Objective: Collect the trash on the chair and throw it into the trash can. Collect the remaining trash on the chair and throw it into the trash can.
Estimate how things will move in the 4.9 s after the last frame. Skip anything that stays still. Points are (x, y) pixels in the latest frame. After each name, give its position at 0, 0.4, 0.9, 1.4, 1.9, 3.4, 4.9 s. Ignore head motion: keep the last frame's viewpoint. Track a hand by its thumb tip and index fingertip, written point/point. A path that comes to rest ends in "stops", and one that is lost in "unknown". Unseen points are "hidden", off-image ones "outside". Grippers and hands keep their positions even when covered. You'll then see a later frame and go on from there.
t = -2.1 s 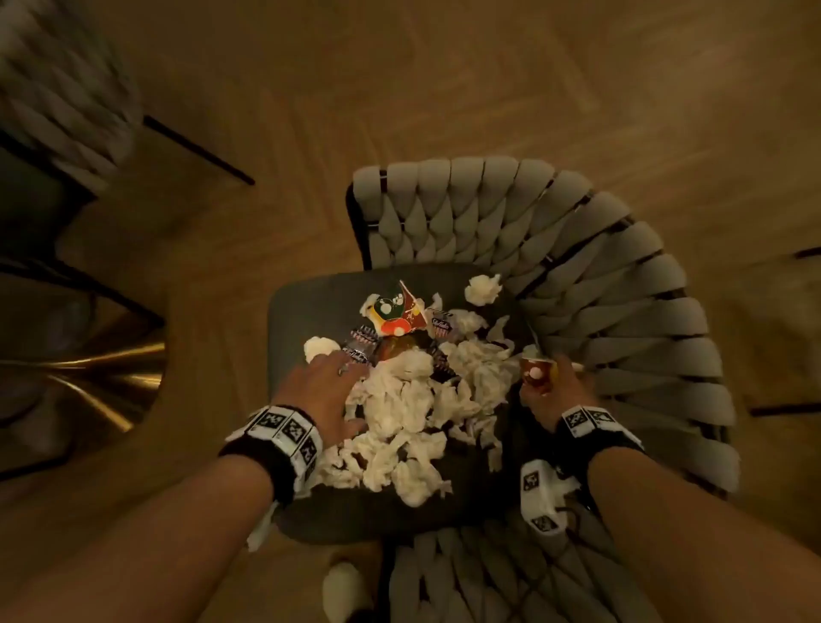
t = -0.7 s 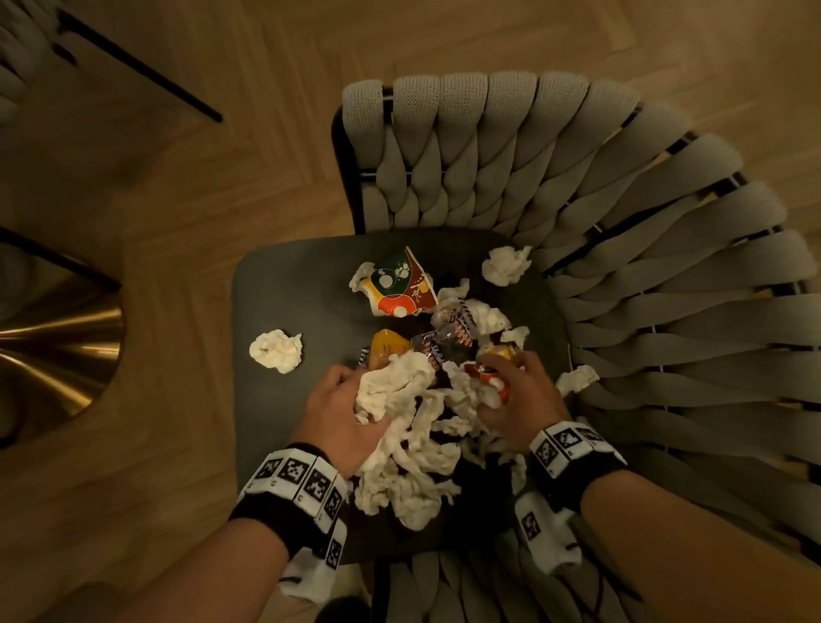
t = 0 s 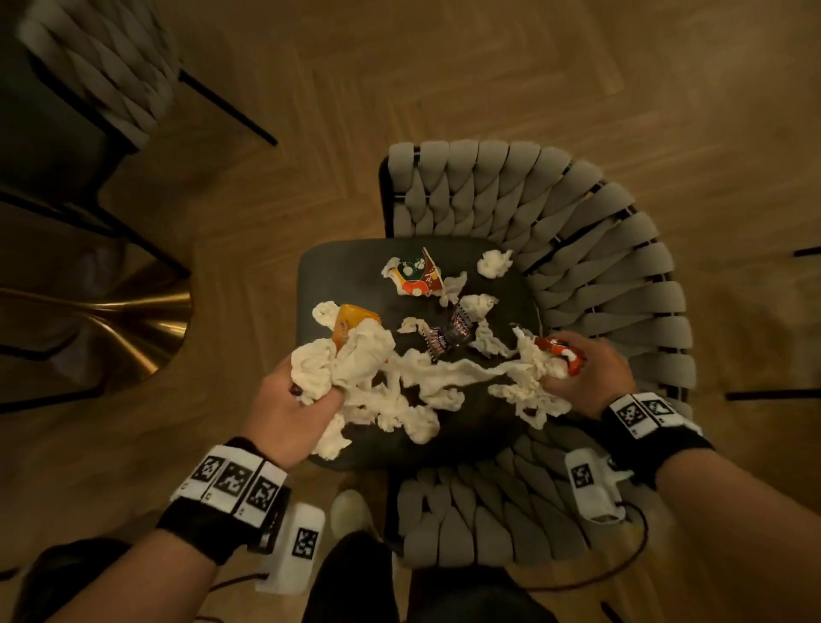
crumpled tissues with yellow wrapper: (340, 356) (183, 445) outside outside outside outside hidden
crumpled tissues with red wrapper: (536, 372) (523, 374) (248, 545) outside outside outside hidden
left hand: (345, 386)/(338, 352) (211, 486)/(193, 465) outside outside outside outside (318, 463)/(325, 459)
right hand: (542, 384)/(548, 343) (537, 395)/(534, 332) outside/(157, 559) outside outside outside (525, 418)/(519, 427)

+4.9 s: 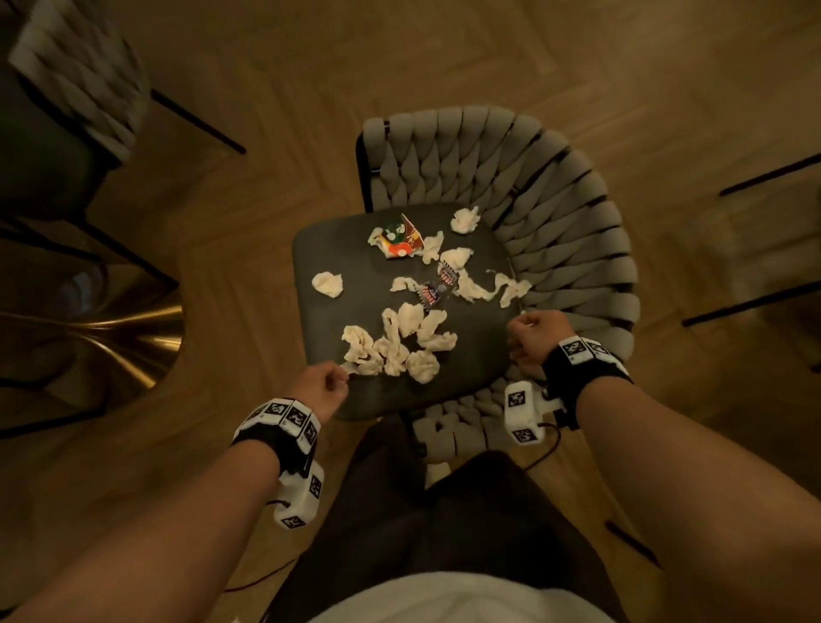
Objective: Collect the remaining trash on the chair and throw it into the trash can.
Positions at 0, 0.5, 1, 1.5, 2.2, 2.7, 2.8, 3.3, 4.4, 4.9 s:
wad of white tissues: (378, 347) (382, 347) (400, 338) (391, 332) (327, 294) (407, 339) (413, 342) (399, 342) (318, 363) outside
tissues with striped wrapper: (449, 280) (449, 280) (449, 280) (452, 271) (469, 273) (461, 230) (463, 232) (436, 272) (418, 308) (102, 533)
left hand: (343, 390)/(348, 387) (376, 366)/(368, 333) (421, 373)/(417, 329) (403, 333)/(406, 321) (349, 283)/(339, 268) (417, 335)/(419, 305) (421, 342)/(427, 306) (407, 325)/(407, 302) (329, 356)/(308, 330) outside
right hand: (509, 325)/(505, 332) (512, 304)/(517, 308) (483, 287)/(503, 277) (464, 254)/(464, 240) (469, 277)/(463, 264) (461, 236)/(452, 221) (464, 240)/(454, 228) (443, 282)/(424, 266) (407, 326)/(394, 307) (67, 578)/(27, 578)

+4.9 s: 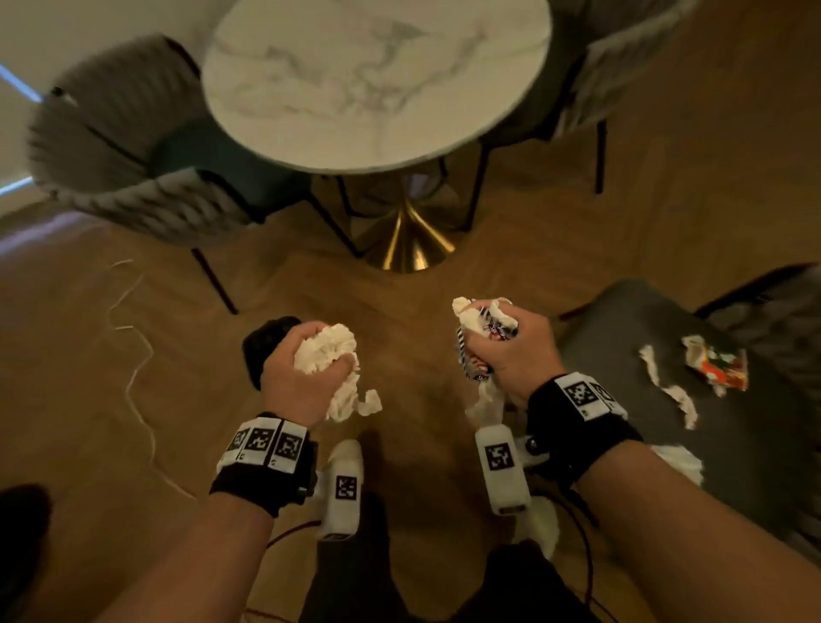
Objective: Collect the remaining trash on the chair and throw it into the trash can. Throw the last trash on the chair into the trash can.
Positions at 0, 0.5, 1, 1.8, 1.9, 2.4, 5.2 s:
wad of white tissues: (330, 360) (273, 347) (312, 370) (306, 364) (306, 364) (306, 364) hidden
tissues with striped wrapper: (482, 334) (308, 319) (324, 339) (283, 347) (273, 361) (273, 361) hidden
crushed colorful paper cup: (721, 367) hidden hidden hidden hidden hidden (696, 381)
left hand: (357, 357)/(337, 330) (231, 321)/(220, 310) (279, 343)/(262, 337) (237, 382)/(240, 378) (238, 375)/(240, 371) (231, 369)/(237, 366) unknown
right hand: (467, 337)/(467, 316) (289, 320)/(285, 307) (308, 340)/(303, 331) (262, 339)/(284, 326) (267, 339)/(289, 323) (305, 341)/(306, 343) (717, 363)/(716, 336)

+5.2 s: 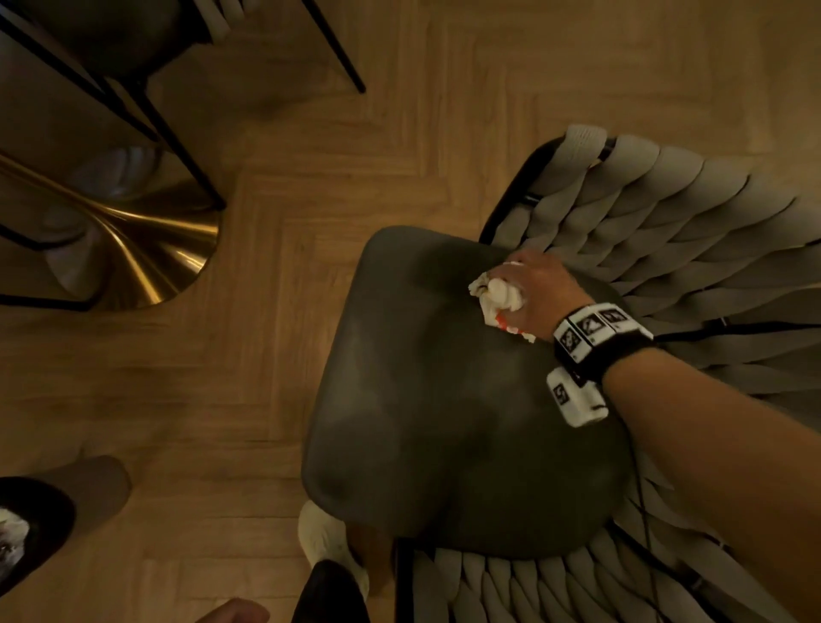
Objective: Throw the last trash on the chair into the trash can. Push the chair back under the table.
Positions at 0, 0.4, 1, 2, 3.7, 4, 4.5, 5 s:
crushed colorful paper cup: (508, 312) (498, 321) (581, 352) (476, 361) outside stops
right hand: (500, 316)/(489, 277) (494, 351)/(479, 297) (562, 357)/(573, 325) (402, 432)/(407, 382) unknown

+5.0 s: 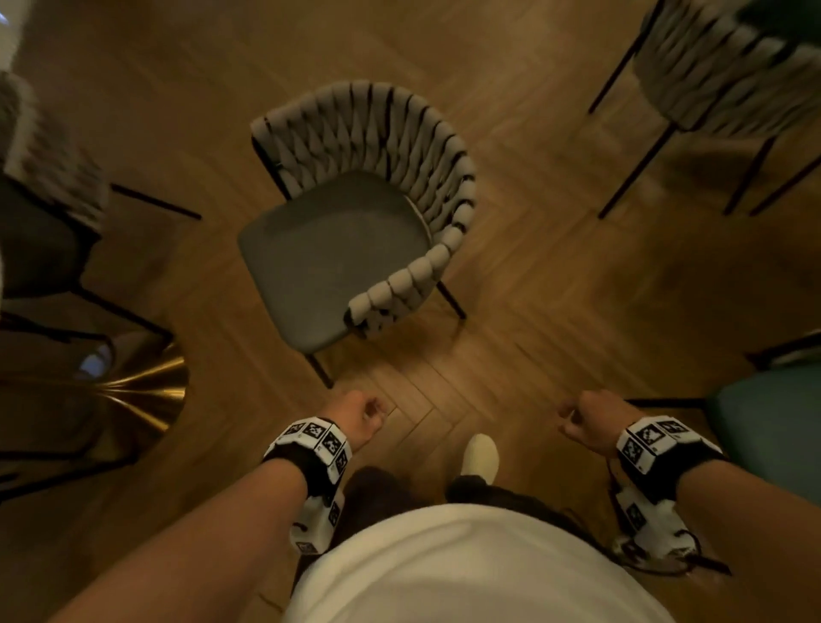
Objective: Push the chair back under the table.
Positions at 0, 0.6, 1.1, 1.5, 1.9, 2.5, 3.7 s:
grey woven-back chair: (359, 231) (359, 231) (359, 231) (362, 241) (354, 254) (295, 311) (167, 372)
left hand: (381, 419)/(383, 416) (423, 252)/(424, 252) (441, 218)/(440, 224) (466, 143)/(455, 192) (456, 164)/(449, 211) (380, 290)/(369, 333) (171, 400)/(172, 435)
right hand: (555, 428)/(558, 421) (552, 219)/(553, 220) (457, 126)/(454, 132) (438, 112)/(418, 135) (440, 135)/(424, 147) (379, 245)/(376, 232) (175, 344)/(192, 322)

